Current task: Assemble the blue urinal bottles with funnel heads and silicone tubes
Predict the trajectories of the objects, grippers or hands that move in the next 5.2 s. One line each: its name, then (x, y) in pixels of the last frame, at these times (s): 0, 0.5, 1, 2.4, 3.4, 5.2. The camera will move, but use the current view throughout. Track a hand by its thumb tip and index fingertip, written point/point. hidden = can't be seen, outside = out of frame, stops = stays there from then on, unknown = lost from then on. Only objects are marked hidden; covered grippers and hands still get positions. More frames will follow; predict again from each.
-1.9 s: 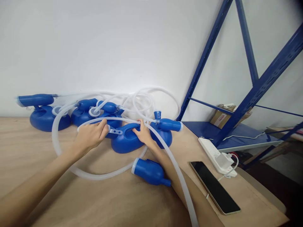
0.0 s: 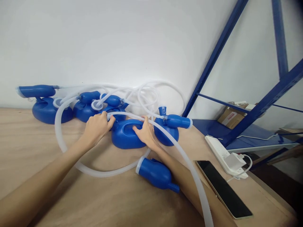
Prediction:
silicone tube with white cap: (176, 144) (175, 144) (175, 143) (174, 144) (174, 143) (185, 174)
left hand: (113, 116)/(107, 119) (115, 119)/(111, 118) (118, 123)/(110, 112) (119, 121)/(116, 123) (118, 120)/(115, 123) (173, 159)/(181, 159)

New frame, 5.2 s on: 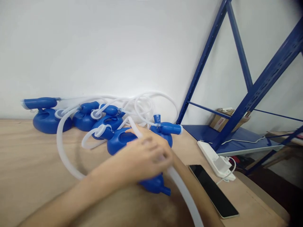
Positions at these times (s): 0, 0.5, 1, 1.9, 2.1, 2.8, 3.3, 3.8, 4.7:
blue funnel head: (153, 183) (153, 183) (153, 183) (153, 183) (153, 183) (153, 183) (154, 180) (131, 108) (132, 109)
silicone tube with white cap: (171, 172) (152, 110) (148, 89) (168, 105) (172, 119) (172, 112) (154, 96) (160, 96) (157, 95)
left hand: (162, 160)/(169, 160) (95, 87)/(94, 79) (91, 89)/(86, 80) (135, 122)/(139, 114) (134, 129)/(145, 129) (152, 142)/(146, 114) (145, 192)/(150, 172) (126, 115)/(118, 102) (130, 114)/(121, 100)

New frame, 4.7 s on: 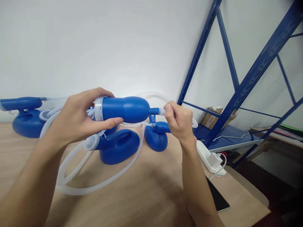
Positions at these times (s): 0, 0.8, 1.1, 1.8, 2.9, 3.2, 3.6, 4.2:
blue funnel head: (125, 109) (141, 124) (143, 121) (141, 121) (122, 107) (112, 103) (109, 103) (121, 107)
silicone tube with white cap: (151, 95) (154, 95) (157, 95) (161, 96) (187, 99) (200, 82) (204, 83) (207, 88)
left hand: (123, 115)/(114, 100) (146, 139)/(144, 130) (152, 133)/(134, 109) (145, 113)/(132, 116) (135, 120)/(121, 98) (130, 118)/(110, 92) (129, 119)/(110, 91) (134, 116)/(119, 96)
right hand: (167, 105)/(166, 116) (170, 101)/(173, 124) (175, 97)/(179, 123) (170, 102)/(164, 115) (168, 103)/(163, 102) (168, 97)/(151, 115) (159, 103)/(155, 114) (151, 109)/(154, 124)

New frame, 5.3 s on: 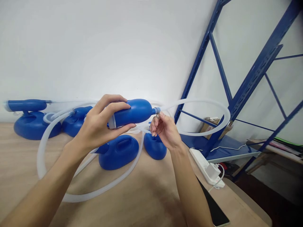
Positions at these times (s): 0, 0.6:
blue funnel head: (133, 112) (108, 118)
silicone tube with white cap: (201, 100) (173, 97)
left hand: (134, 122)/(133, 107) (112, 118)/(103, 111)
right hand: (157, 110)/(157, 125) (132, 134)/(134, 128)

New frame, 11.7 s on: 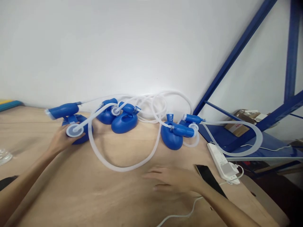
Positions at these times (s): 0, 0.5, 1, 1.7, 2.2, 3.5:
blue urinal bottle: (78, 129) (85, 145) (109, 143) (110, 143) (103, 148) (103, 149)
blue funnel head: (63, 111) (66, 129) (96, 132) (97, 134) (91, 138) (91, 140)
silicone tube with white cap: (122, 169) (135, 146) (144, 142) (147, 125) (145, 130) (142, 140)
left hand: (82, 130)/(77, 124) (98, 148)/(96, 137) (125, 146)/(124, 134) (127, 142)/(124, 135) (126, 141)/(121, 141) (126, 143)/(123, 136)
right hand: (152, 186)/(140, 176) (129, 155)/(129, 148) (133, 138)/(133, 139) (126, 133)/(126, 134) (135, 132)/(130, 130) (145, 147)/(138, 132)

